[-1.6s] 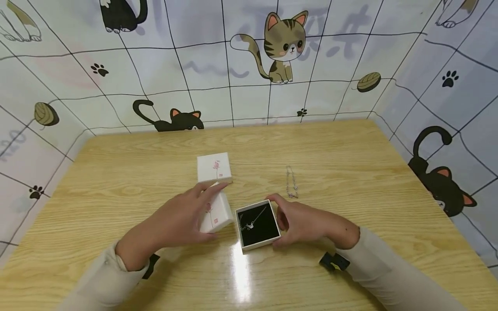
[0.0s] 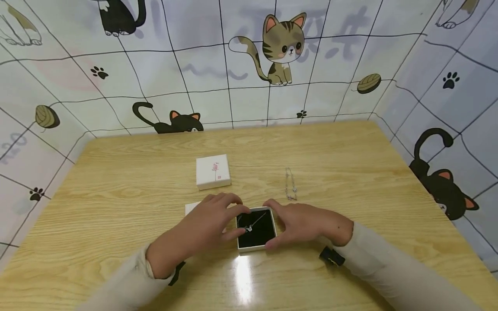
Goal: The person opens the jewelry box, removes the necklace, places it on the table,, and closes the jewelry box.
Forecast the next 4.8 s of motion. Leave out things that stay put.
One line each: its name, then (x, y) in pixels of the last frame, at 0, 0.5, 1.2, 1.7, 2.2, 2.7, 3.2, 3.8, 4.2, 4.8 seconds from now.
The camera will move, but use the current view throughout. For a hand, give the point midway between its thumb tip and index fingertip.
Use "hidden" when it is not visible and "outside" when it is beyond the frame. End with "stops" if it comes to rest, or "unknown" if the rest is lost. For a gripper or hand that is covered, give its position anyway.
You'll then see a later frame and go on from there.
left hand: (249, 222) (253, 230) (253, 231) (254, 231) (254, 231) (254, 232) (257, 228) (258, 219) stops

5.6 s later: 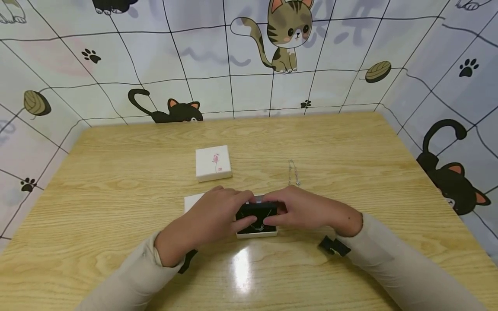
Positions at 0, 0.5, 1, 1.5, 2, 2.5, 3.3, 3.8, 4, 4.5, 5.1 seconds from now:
left hand: (258, 215) (248, 216) (240, 220) (240, 224) (236, 220) (235, 220) (237, 217) (234, 215) (234, 214) (234, 212) (240, 208)

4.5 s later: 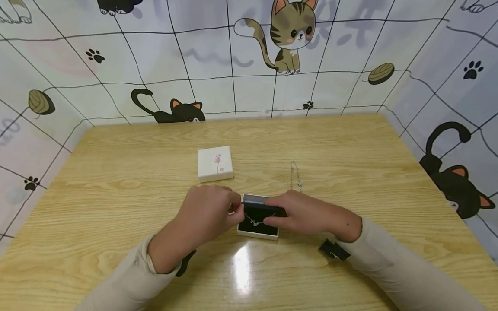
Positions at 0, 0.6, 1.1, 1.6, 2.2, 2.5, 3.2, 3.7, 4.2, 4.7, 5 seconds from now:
silver pendant necklace: (255, 223) (259, 227) (259, 229) (256, 226) (255, 224) (255, 224) (257, 222) (257, 219) (256, 227) (261, 230) (263, 230)
left hand: (236, 212) (242, 208) (242, 209) (241, 205) (240, 202) (240, 201) (240, 196) (240, 195) (245, 203) (251, 209) (254, 213)

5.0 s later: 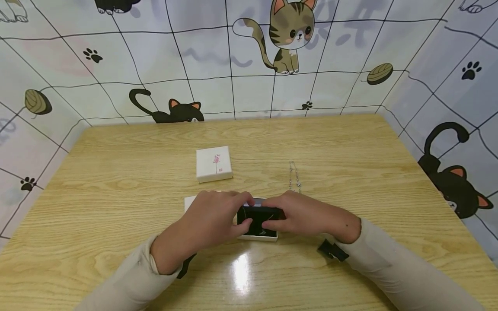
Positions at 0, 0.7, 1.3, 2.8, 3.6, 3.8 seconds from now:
black foam insert: (258, 220) (258, 212) (258, 209) (256, 193) (254, 197) (253, 197)
silver pendant necklace: (262, 231) (266, 224) (268, 219) (258, 203) stops
left hand: (253, 214) (252, 206) (252, 207) (252, 196) (250, 200) (249, 199)
right hand: (265, 226) (266, 211) (270, 195) (278, 185) (275, 188) (275, 188)

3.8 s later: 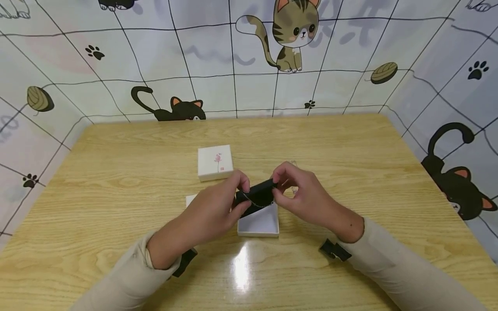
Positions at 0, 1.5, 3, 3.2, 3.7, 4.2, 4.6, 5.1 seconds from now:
black foam insert: (255, 197) (259, 201) (258, 200) (255, 200) (252, 203) (252, 204) (252, 207) (253, 213)
silver pendant necklace: (259, 205) (257, 210) (255, 209) (252, 204) (256, 214) (258, 214) (262, 214) (262, 218)
left hand: (251, 199) (254, 197) (254, 190) (261, 193) (260, 192) (261, 195) (261, 196) (263, 202)

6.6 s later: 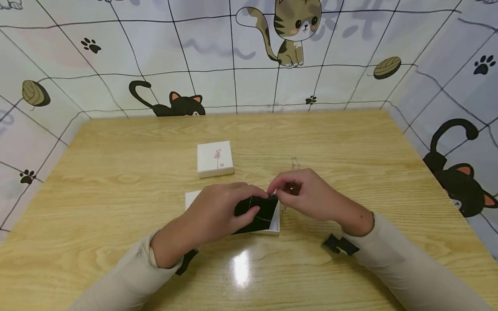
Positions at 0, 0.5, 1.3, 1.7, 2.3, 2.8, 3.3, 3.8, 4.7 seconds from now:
black foam insert: (255, 213) (255, 215) (259, 220) (261, 227) (261, 222) (262, 224) (262, 228) stops
silver pendant necklace: (265, 219) (265, 219) (271, 217) (272, 229) (280, 226) (310, 191) (319, 201) (319, 200) (322, 196)
left hand: (265, 204) (266, 205) (269, 214) (272, 218) (274, 216) (274, 208) (276, 220) stops
right hand: (276, 195) (276, 198) (276, 206) (280, 216) (278, 196) (300, 183) (315, 181) (320, 186) (323, 186)

